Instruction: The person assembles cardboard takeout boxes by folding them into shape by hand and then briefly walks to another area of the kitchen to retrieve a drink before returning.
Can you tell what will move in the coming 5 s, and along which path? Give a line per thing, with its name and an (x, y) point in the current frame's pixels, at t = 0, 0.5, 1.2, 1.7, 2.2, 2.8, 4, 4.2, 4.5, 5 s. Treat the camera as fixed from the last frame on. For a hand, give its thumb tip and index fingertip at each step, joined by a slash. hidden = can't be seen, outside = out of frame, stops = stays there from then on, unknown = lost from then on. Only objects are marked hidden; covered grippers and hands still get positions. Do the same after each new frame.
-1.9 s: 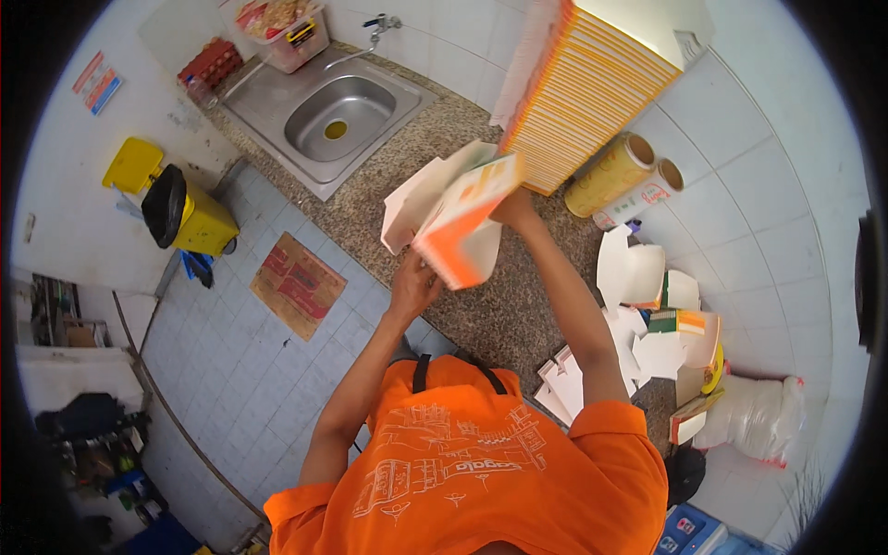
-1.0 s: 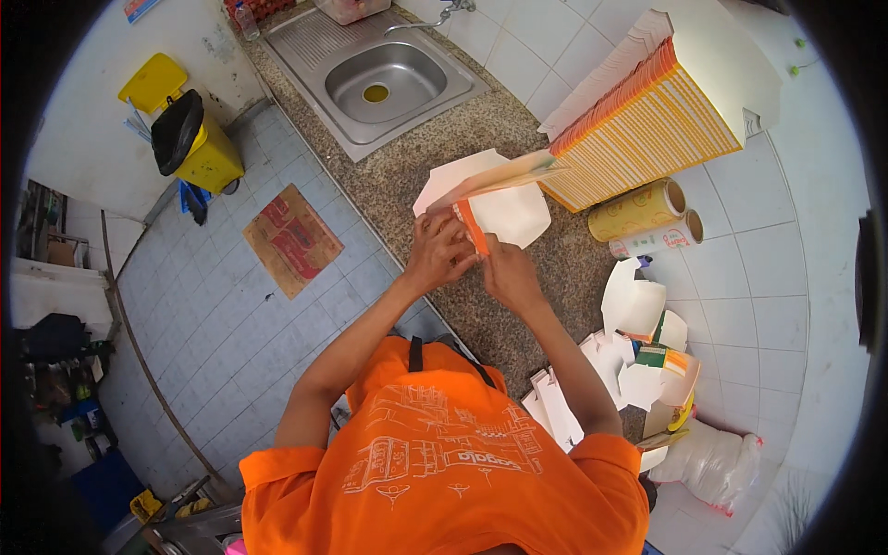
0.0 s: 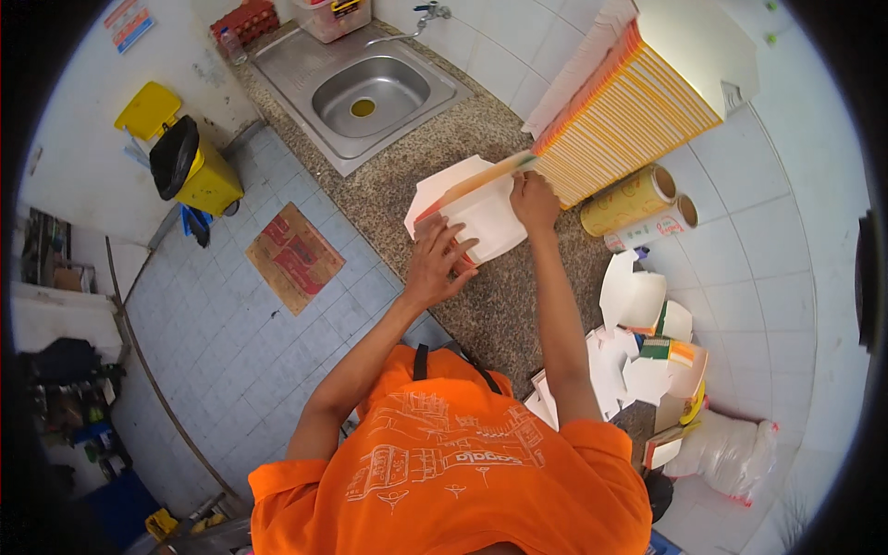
orange and white cardboard takeout box: (633, 294) (641, 293) (603, 233) (490, 212) (481, 204) (500, 205) (496, 215) (506, 215) (501, 209) (500, 210)
orange and white cardboard takeout box: (652, 369) (652, 369) (652, 369) (652, 369) (652, 369) (652, 369) (652, 369) (666, 370) (654, 352) (552, 285)
left hand: (471, 266)/(469, 236) (463, 265)/(469, 253) (462, 266)/(463, 259) (468, 268)/(465, 260) (466, 263)/(457, 253) (459, 261)/(454, 220) (463, 265)/(470, 250) stops
right hand: (514, 174)/(521, 179) (622, 230)/(626, 230) (617, 228)/(618, 210) (523, 195)/(532, 189) (478, 238)/(488, 222) (454, 220)/(471, 219) (552, 195)/(553, 192) (686, 324)/(689, 328) (656, 345)/(661, 344) (563, 321)/(570, 321)

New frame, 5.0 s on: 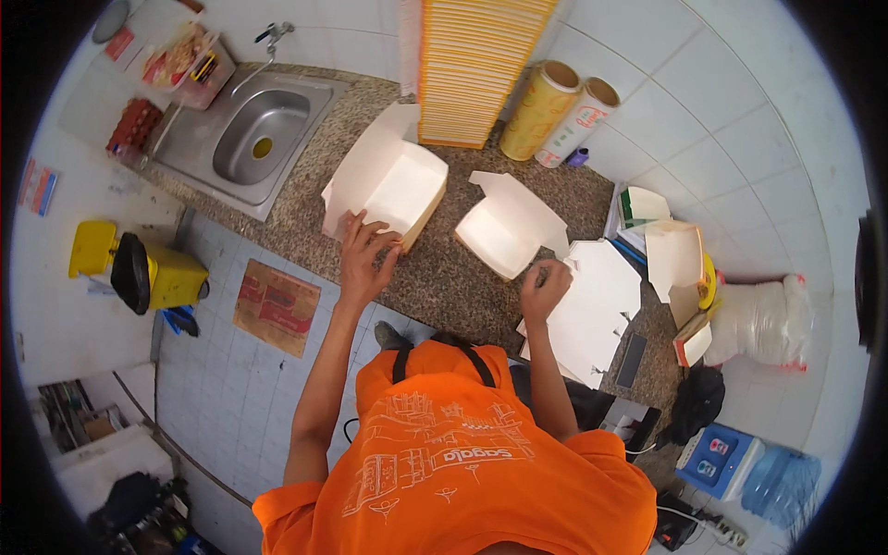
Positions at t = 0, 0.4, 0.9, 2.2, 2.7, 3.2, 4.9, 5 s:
orange and white cardboard takeout box: (509, 229) (523, 194) (421, 177) (420, 181) (403, 177) (402, 186) stops
orange and white cardboard takeout box: (644, 207) (644, 207) (644, 207) (644, 207) (644, 207) (644, 207) (521, 187) (519, 186)
left hand: (397, 245)/(397, 232) (392, 247)/(388, 236) (400, 239)/(389, 235) (397, 244)/(363, 209) (395, 242)/(362, 211) (405, 246)/(408, 232) (400, 250)/(396, 242) (401, 249)/(398, 241)
right hand: (529, 263)/(537, 259) (525, 189)/(533, 177) (445, 161)/(452, 143) (370, 219)/(377, 207) (362, 203)/(372, 199) (418, 139)/(422, 144) (515, 166)/(518, 151) (500, 163)/(502, 146)

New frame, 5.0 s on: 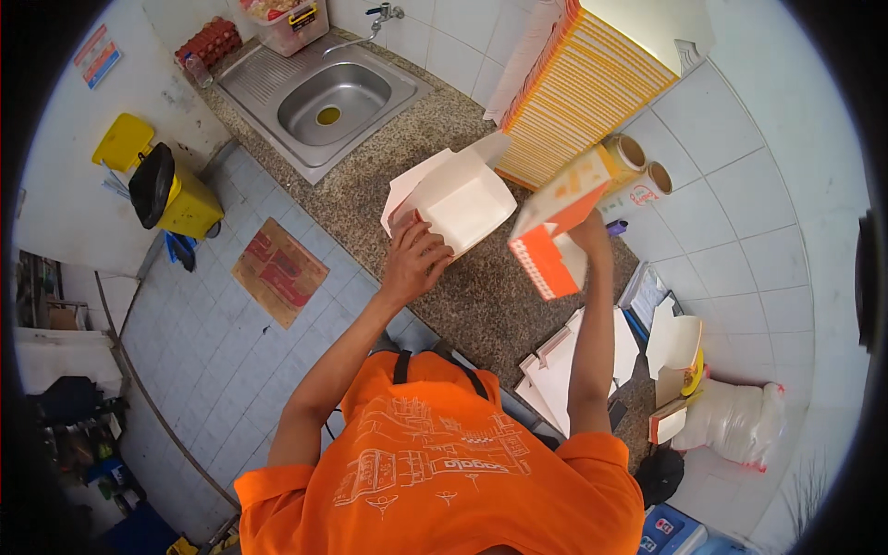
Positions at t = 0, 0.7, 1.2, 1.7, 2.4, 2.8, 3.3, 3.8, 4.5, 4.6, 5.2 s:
orange and white cardboard takeout box: (559, 234) (473, 194) (471, 199) (475, 198) (459, 202) (455, 200) (449, 198) (458, 200) hidden hidden hidden
orange and white cardboard takeout box: (676, 343) (676, 343) (676, 343) (676, 343) (676, 343) (674, 337) (644, 293) (559, 236) (473, 196) (476, 193) (469, 202)
left hand: (444, 257)/(444, 249) (451, 250)/(443, 242) (442, 254)/(430, 223) (437, 249)/(423, 211) (452, 260)/(456, 236) (440, 257)/(444, 237) (434, 257)/(435, 237) (448, 257)/(448, 237) (456, 255)/(451, 248) (460, 253)/(451, 246) (453, 249)/(442, 235)
right hand: (550, 209)/(556, 195) (501, 175)/(515, 155) (445, 241)/(451, 229) (428, 223)/(437, 218) (495, 165)/(495, 165) (658, 345)/(665, 365) (641, 333)/(627, 324) (576, 249)/(593, 245) (500, 179)/(512, 163) (504, 180)/(520, 162) (469, 250)/(476, 240)

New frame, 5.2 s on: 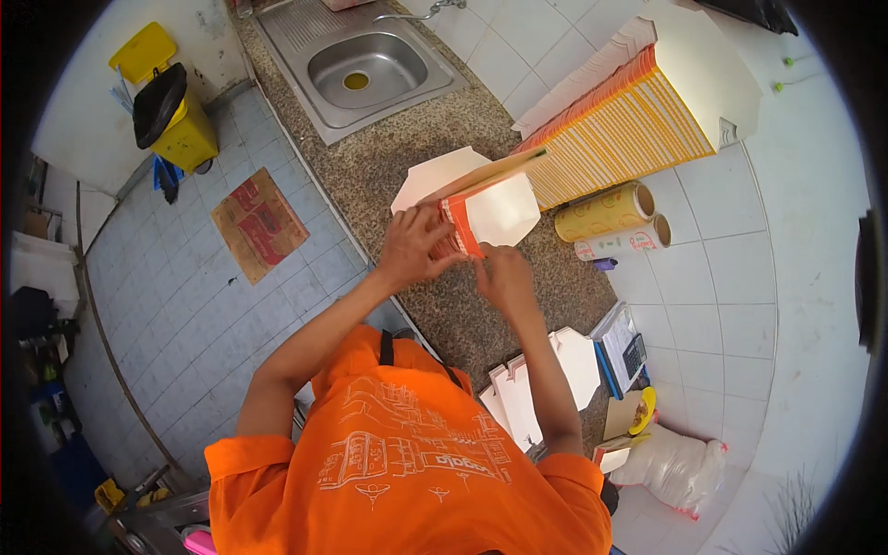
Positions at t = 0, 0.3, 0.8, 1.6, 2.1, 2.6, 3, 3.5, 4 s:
orange and white cardboard takeout box: (493, 207) (497, 200) (494, 196) (507, 191) (515, 178) stops
left hand: (459, 247)/(452, 231) (451, 249)/(447, 211) (455, 249)/(449, 209) (462, 236)/(461, 205) (473, 221)/(467, 181) (477, 332)/(485, 317) (453, 344)/(456, 339) (340, 354)/(339, 350) (323, 342)/(332, 343)
right hand: (474, 252)/(483, 244) (453, 210)/(468, 205) (460, 204)/(468, 201) (524, 253)/(533, 247) (488, 409)/(519, 389) (511, 400)/(511, 396) (502, 404)/(503, 404) (395, 469)/(393, 465) (435, 459)/(434, 453)

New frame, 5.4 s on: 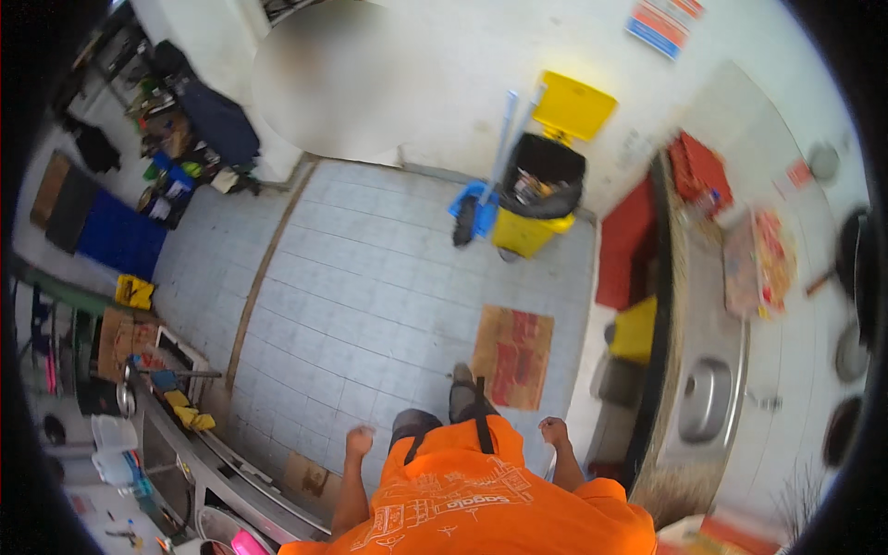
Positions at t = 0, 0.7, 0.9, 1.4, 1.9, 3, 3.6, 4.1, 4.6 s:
left hand: (374, 428)/(379, 426) (304, 294)/(310, 288) (275, 208)/(284, 199) (311, 192)/(313, 198) (308, 104)/(306, 111) (358, 45)/(358, 47) outside (411, 6)/(410, 8) outside
right hand: (549, 420)/(545, 421) (457, 234)/(449, 235) (435, 208)/(428, 208) (376, 108)/(373, 110) (399, 82)/(399, 85) (441, 16)/(437, 17) (448, 27)/(448, 29) outside outside

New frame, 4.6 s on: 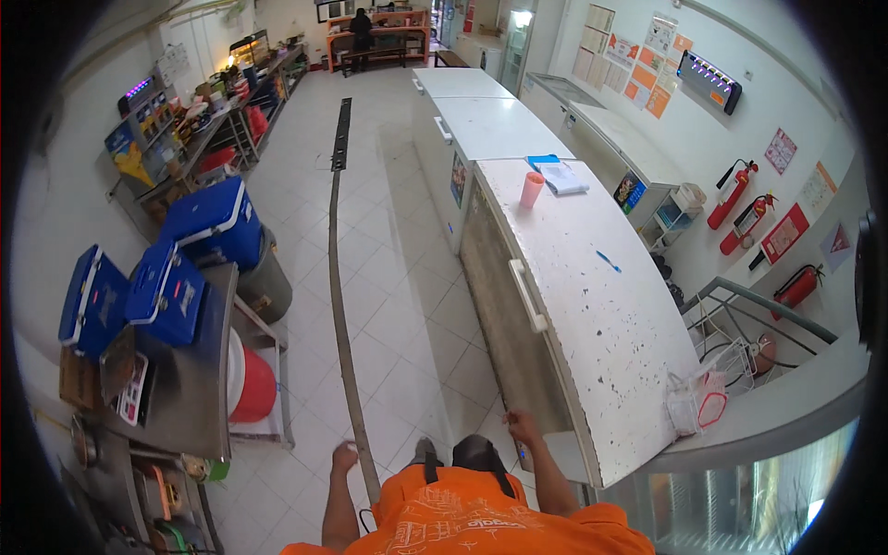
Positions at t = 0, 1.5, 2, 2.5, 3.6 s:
pink plastic cup: (531, 190) (502, 117) (499, 90) stops
left hand: (354, 453)/(355, 441) (376, 324)/(377, 318) (392, 372)/(389, 365) (395, 358)/(392, 350) (402, 364)/(398, 357)
right hand: (513, 423)/(504, 420) (488, 115)/(490, 100) (485, 81)/(483, 76) (491, 78)/(492, 76) (489, 81)/(487, 70)

